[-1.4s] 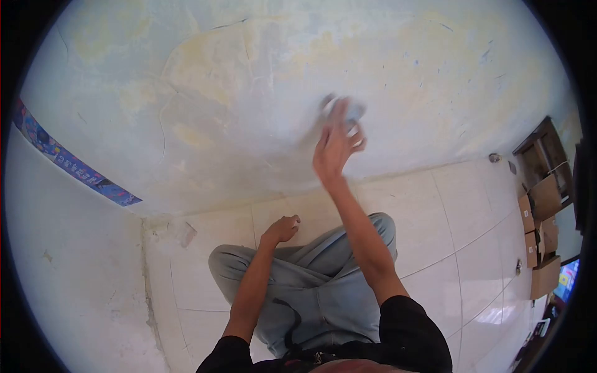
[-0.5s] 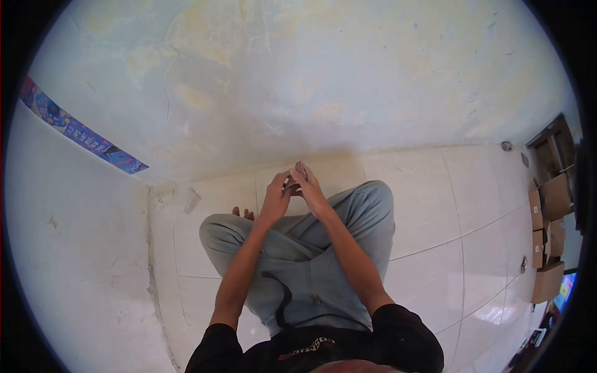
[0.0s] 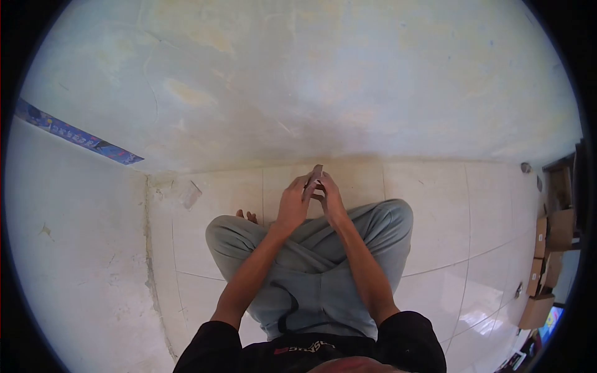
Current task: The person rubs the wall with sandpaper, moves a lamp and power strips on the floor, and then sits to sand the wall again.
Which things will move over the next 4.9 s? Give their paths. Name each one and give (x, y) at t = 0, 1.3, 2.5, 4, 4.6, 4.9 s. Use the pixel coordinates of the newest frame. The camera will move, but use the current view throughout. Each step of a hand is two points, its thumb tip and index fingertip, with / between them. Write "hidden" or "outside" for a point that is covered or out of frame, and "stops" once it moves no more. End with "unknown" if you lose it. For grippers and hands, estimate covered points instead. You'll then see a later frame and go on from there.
folded sandpaper sheet: (313, 181) (311, 175) (261, 129) (260, 132) (223, 107) (251, 130)
left hand: (313, 183)/(312, 170) (310, 194)/(313, 170) (267, 140)/(259, 115) (268, 144)/(260, 116) (243, 120)/(218, 91) (261, 144)/(249, 115)
right hand: (319, 173)/(313, 173) (321, 180)/(320, 173) (310, 179)/(319, 161) (308, 183)/(319, 164) stops

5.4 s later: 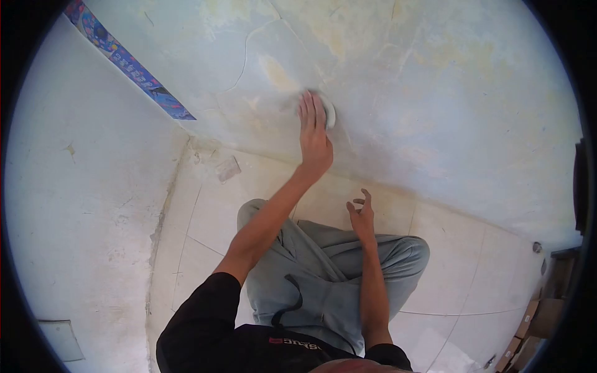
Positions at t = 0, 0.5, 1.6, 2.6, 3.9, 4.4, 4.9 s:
folded sandpaper sheet: (314, 108) (305, 94) (316, 126) (308, 97) (308, 90) (308, 102) (310, 120)
left hand: (319, 127)/(315, 92) (313, 114)/(311, 77) (317, 141)/(321, 110) (317, 121)/(316, 85) (315, 114)/(314, 78) (314, 124)/(313, 90) (311, 139)/(311, 105)

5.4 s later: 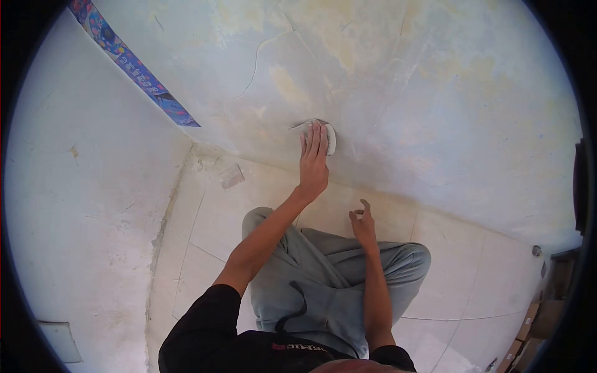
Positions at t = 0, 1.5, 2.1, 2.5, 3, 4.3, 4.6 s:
folded sandpaper sheet: (316, 135) (310, 105) (317, 133) (314, 119) (316, 132) (311, 119) (307, 91)
left hand: (318, 152)/(322, 123) (315, 129)/(315, 93) (318, 145)/(321, 115) (316, 139)/(319, 105) (317, 148)/(321, 117) (312, 139)/(318, 107) (313, 119)/(315, 82)

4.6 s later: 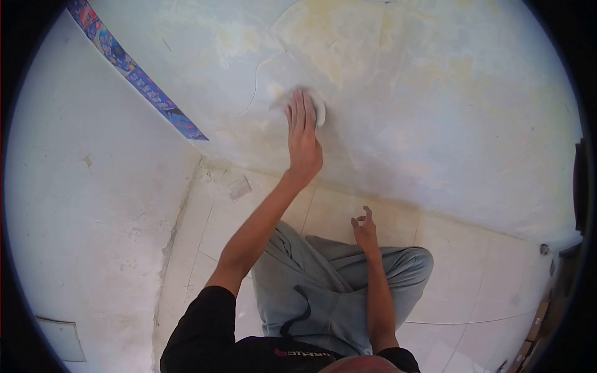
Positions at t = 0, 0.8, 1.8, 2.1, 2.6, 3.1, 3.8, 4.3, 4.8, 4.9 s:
folded sandpaper sheet: (302, 105) (308, 116) (290, 91) (304, 118) (298, 112) (285, 97) (300, 121) (295, 111) (277, 83) (273, 78)
left hand: (310, 131)/(308, 96) (310, 137)/(309, 102) (300, 116)/(298, 76) (307, 140)/(305, 104) (304, 132)/(299, 98) (294, 120)/(286, 81) (304, 136)/(302, 103) (301, 133)/(296, 96) (288, 110)/(282, 69) (284, 107)/(280, 64)

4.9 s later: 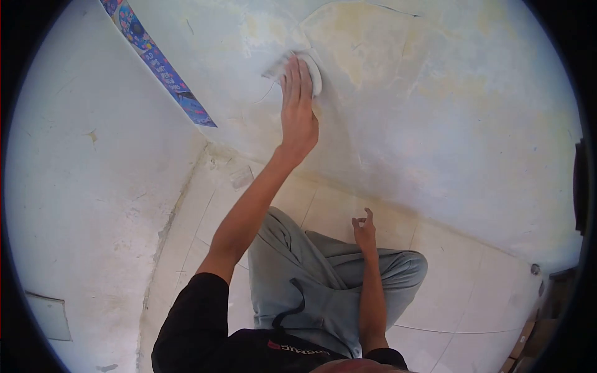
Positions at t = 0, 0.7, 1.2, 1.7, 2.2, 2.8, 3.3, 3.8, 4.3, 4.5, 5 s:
folded sandpaper sheet: (295, 72) (367, 206) (351, 176) (319, 95) (326, 87) (329, 94) (329, 85) (328, 81) (332, 81) (329, 79) (336, 80)
left hand: (302, 101)/(304, 59) (361, 203)/(371, 200) (345, 166)/(355, 163) (344, 164)/(348, 165) (345, 168)/(348, 166) (348, 172)/(350, 170) (354, 195)/(354, 188) (355, 203)/(357, 196) (354, 205)/(357, 199) stops
right hand: (354, 218)/(367, 207) (379, 201)/(374, 193) (341, 165)/(348, 165) (305, 107)/(308, 105) (313, 93)/(319, 95) (320, 95)/(323, 94) (321, 90)/(324, 89) (316, 83)/(323, 82) (319, 90)/(320, 86) (320, 81)/(324, 84) (321, 88)/(325, 86)

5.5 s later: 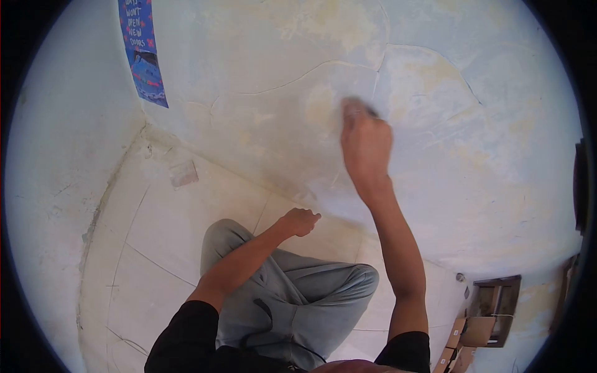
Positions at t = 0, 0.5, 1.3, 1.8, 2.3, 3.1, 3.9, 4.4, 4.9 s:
folded sandpaper sheet: (359, 110) (357, 111) (347, 115) (362, 110) (367, 108) (340, 117) (364, 107) (361, 112) (367, 110)
right hand: (345, 109)/(347, 109) (355, 98)/(354, 101) (334, 108)/(337, 115) (352, 101)/(353, 107) (359, 99)/(360, 104) (340, 102)/(341, 107) (357, 95)/(357, 100) (351, 104)/(349, 105) (359, 108)/(354, 104)

